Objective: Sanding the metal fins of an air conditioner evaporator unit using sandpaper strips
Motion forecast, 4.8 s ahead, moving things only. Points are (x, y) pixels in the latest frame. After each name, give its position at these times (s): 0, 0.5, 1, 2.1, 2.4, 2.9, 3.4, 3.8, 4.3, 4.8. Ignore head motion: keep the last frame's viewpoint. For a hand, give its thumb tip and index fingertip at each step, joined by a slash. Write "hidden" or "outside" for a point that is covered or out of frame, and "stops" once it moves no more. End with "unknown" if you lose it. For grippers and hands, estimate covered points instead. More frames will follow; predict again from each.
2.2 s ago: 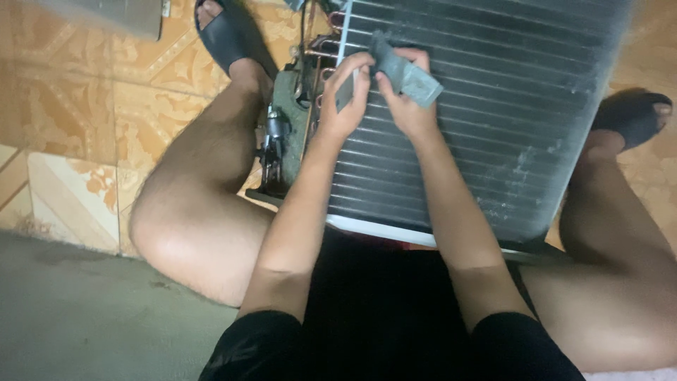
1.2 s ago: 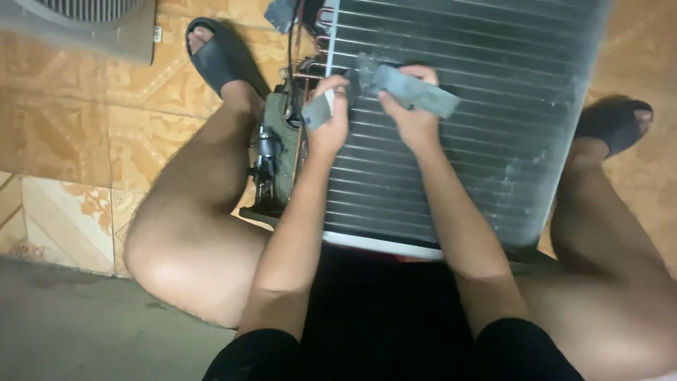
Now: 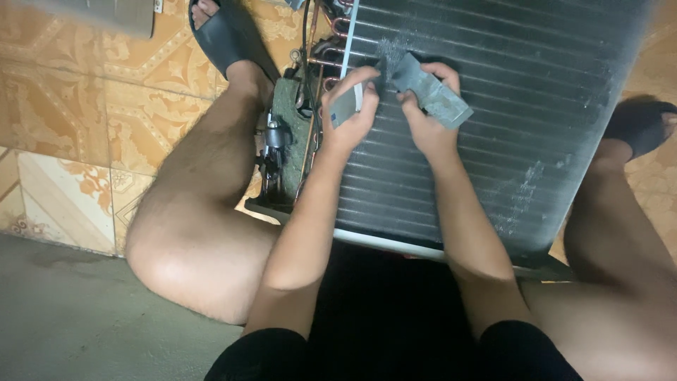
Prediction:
long creased blue-gray sandpaper strip: (432, 92) (423, 92) (422, 94) (436, 86) (424, 88) (423, 87) (423, 84) (422, 83) (445, 70) (429, 75)
left hand: (370, 89)/(376, 74) (372, 89)/(376, 73) (375, 90)/(380, 75) (374, 88)/(380, 77) (375, 87)/(380, 74) (376, 85)/(382, 70) (377, 82)/(382, 67) (378, 77)/(383, 62) stops
right hand: (407, 94)/(425, 69) (400, 97)/(416, 71) (398, 96)/(411, 70) (414, 88)/(429, 64) (403, 90)/(416, 64) (401, 91)/(414, 65) (400, 86)/(416, 59) (397, 87)/(414, 61) (424, 76)/(440, 50) (409, 81)/(423, 55)

